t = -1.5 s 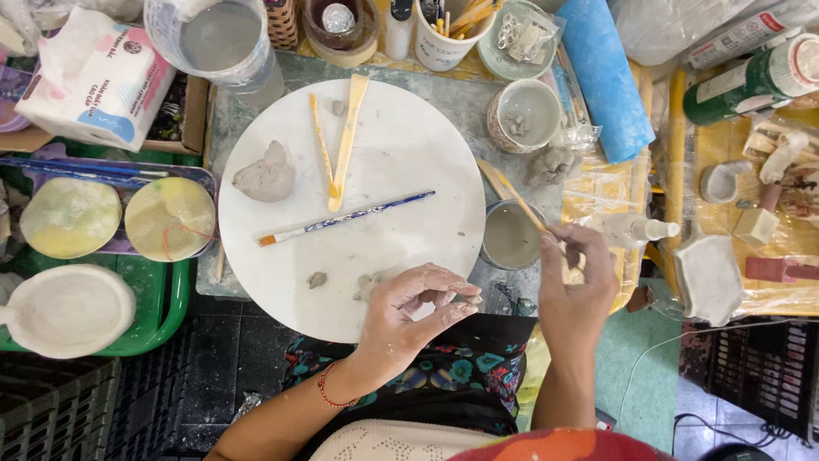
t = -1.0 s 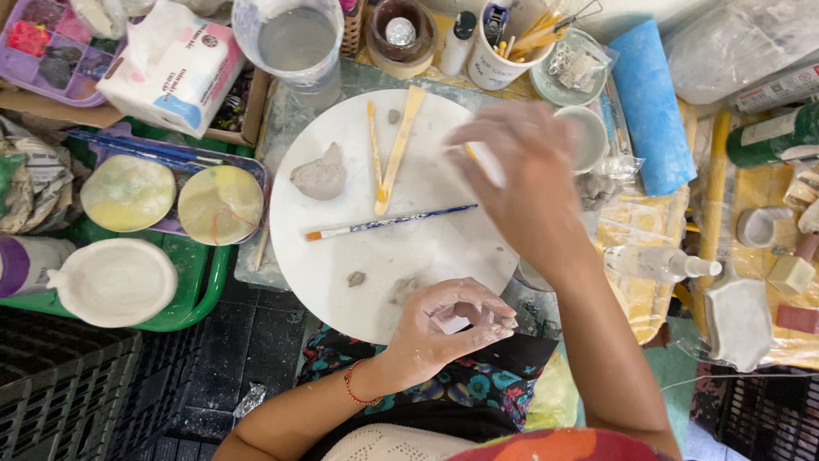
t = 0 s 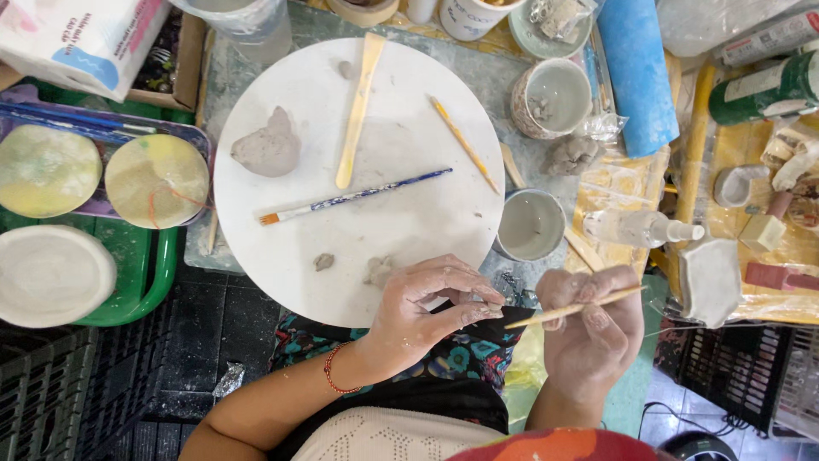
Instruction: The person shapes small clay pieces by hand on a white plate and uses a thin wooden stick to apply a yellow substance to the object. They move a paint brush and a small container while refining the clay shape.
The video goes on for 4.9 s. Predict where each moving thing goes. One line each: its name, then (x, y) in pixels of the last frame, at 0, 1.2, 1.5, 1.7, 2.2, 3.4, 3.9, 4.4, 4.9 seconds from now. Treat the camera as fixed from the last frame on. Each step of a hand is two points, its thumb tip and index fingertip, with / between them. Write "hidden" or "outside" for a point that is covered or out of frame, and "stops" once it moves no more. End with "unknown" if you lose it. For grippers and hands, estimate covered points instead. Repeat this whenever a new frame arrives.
wooden stick with round yellow tip: (575, 307) (595, 296) (569, 313) (591, 320) (562, 315) (550, 331) (529, 333) (536, 336) (548, 343)
left hand: (484, 314)/(491, 297) (499, 305)/(499, 291) (499, 305)/(500, 289) (497, 308)/(503, 289) (495, 307)/(503, 290) (493, 307)/(489, 291) (484, 298)/(478, 283) stops
right hand: (596, 308)/(591, 300) (613, 303)/(605, 295) (585, 317)/(589, 306) (602, 322)/(602, 314) (580, 320)/(587, 313) (550, 337)/(578, 337) (531, 339)/(560, 345) (540, 343)/(570, 346) (557, 348)/(582, 351)

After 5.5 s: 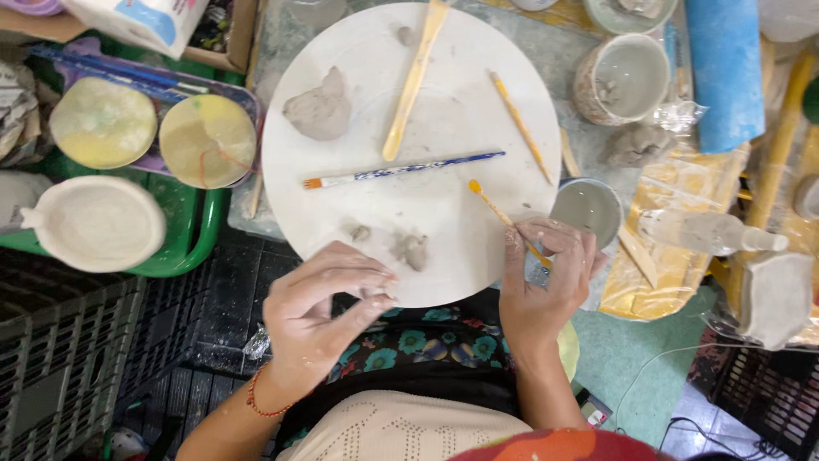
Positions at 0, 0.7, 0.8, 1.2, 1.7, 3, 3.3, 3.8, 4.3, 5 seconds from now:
wooden stick with round yellow tip: (509, 223) (441, 217) stops
tiny grey clay piece: (388, 295) (399, 280) (402, 277) (402, 269) (396, 266) (382, 259) (377, 260) stops
left hand: (391, 299)/(387, 277) (400, 297)/(391, 280) (400, 296)/(389, 278) (401, 289)/(389, 273) (392, 283)/(382, 263) (379, 277)/(372, 258) (374, 277)/(365, 257) (371, 274)/(360, 251) (367, 278)/(365, 249) (370, 278)/(366, 257)
right hand: (512, 232)/(526, 235) (468, 259)/(480, 255) (455, 268)/(460, 257) (450, 279)/(442, 261) (443, 283)/(434, 267) (422, 284)/(414, 263) (418, 280)/(407, 257) (414, 280)/(402, 256) (417, 278)/(402, 257) (419, 271)/(405, 251)

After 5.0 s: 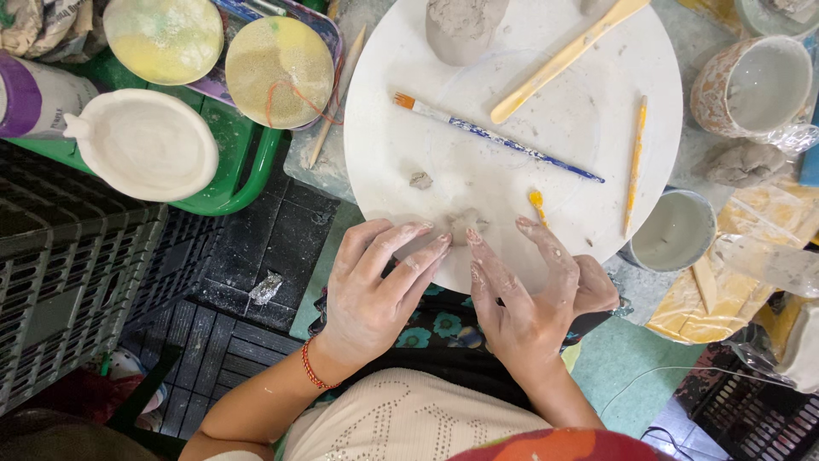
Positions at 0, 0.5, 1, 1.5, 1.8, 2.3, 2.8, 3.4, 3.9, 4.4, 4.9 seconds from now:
small grey clay scrap: (421, 181) (421, 181) (421, 181) (421, 181) (430, 192) (491, 308) (529, 337) (593, 313) (657, 322) (711, 260) (689, 245)
left hand: (433, 261)/(441, 239) (442, 261)/(445, 234) (440, 252)/(444, 231) (436, 252)/(431, 232) (418, 212)/(422, 171) (471, 310)/(476, 288) (496, 341)/(505, 317) (547, 310)/(557, 293) (586, 319)/(611, 292) (623, 293)/(661, 266) (630, 290)/(667, 262)
right hand: (481, 262)/(478, 240) (488, 266)/(485, 251) (501, 265)/(502, 248) (527, 270)/(541, 251) (536, 273)/(550, 255) (488, 309)/(515, 295) (515, 334)/(530, 325) (567, 303)/(594, 307) (606, 312)/(640, 312) (674, 268)/(696, 269) (663, 250)/(668, 246)

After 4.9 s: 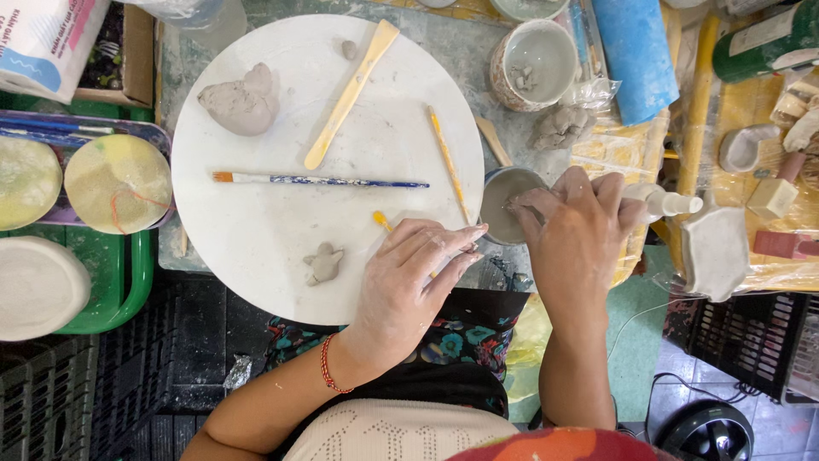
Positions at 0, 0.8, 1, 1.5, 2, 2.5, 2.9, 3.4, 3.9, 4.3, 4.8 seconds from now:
small grey clay scrap: (512, 205) (499, 259) (492, 266) (484, 268) (490, 279) hidden hidden hidden hidden hidden hidden
small grey clay ball: (348, 49) (348, 49) (348, 49) (348, 49) (348, 49) (348, 49) (348, 49) (348, 49) (348, 49) (348, 49) (325, 54)
left hand: (474, 260)/(481, 228) (477, 272)/(471, 221) (470, 272)/(471, 220) (459, 272)/(443, 267) (473, 291)/(430, 302) (498, 188)/(469, 180) (560, 50)/outside (563, 58)/(628, 6) (288, 151)/(262, 74) (276, 114)/(248, 56) (263, 139)/(212, 65)
right hand: (519, 212)/(521, 206) (500, 263)/(516, 254) (494, 274)/(518, 270) (493, 275)/(510, 272) (494, 284)/(513, 282) (537, 256)/(583, 239) (538, 250)/(574, 227) (517, 246)/(547, 225) (497, 230)/(507, 223) (402, 144)/(408, 123) (318, 58)/(330, 36)

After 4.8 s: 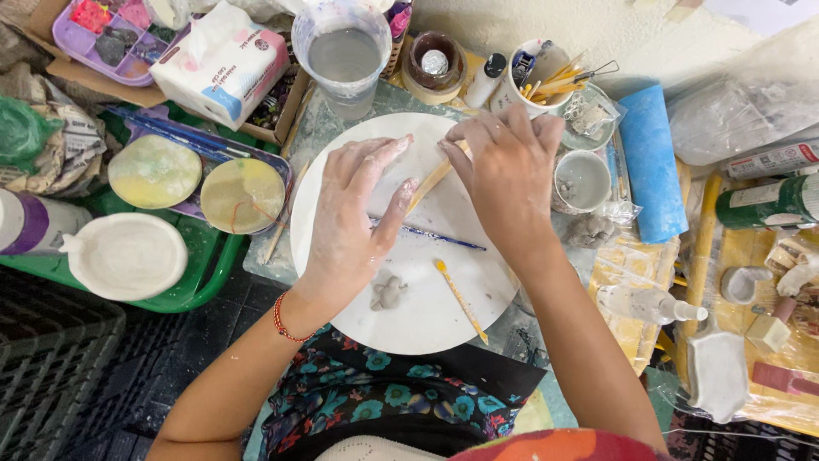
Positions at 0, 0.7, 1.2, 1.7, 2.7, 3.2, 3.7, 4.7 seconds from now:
small grey clay ball: (444, 146) (414, 217) (488, 319) (491, 341) (506, 340) hidden hidden (469, 214)
left hand: (411, 187)/(403, 139) (425, 220)/(416, 215) (481, 314)/(467, 336) (482, 333)/(481, 373) (497, 335)/(480, 376) (476, 246)/(467, 236) (456, 208)/(457, 203) (508, 323)/(521, 294)
right hand: (444, 147)/(457, 137) (456, 212)/(469, 196) (479, 332)/(496, 310) (484, 353)/(490, 336) (519, 349)/(513, 357) (502, 340)/(495, 337) (475, 345)/(483, 331) (544, 350)/(551, 349)

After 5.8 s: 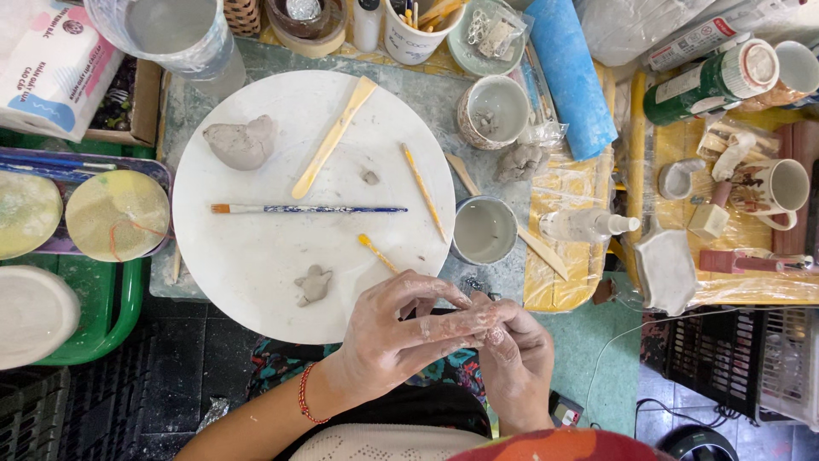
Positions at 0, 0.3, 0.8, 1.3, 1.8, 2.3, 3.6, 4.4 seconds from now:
left hand: (467, 345)/(481, 318) (455, 346)/(479, 339) (447, 349)/(463, 326) (459, 335)/(484, 312) (461, 320)/(476, 287) (469, 342)/(480, 309) (453, 321)/(457, 319) (454, 324)/(462, 308)
right hand: (494, 333)/(481, 323) (490, 345)/(470, 332) (484, 359)/(464, 328) (483, 337)/(490, 321) (475, 316)/(490, 296) (471, 324)/(490, 317) (518, 304)/(531, 305) (522, 288)/(528, 284)

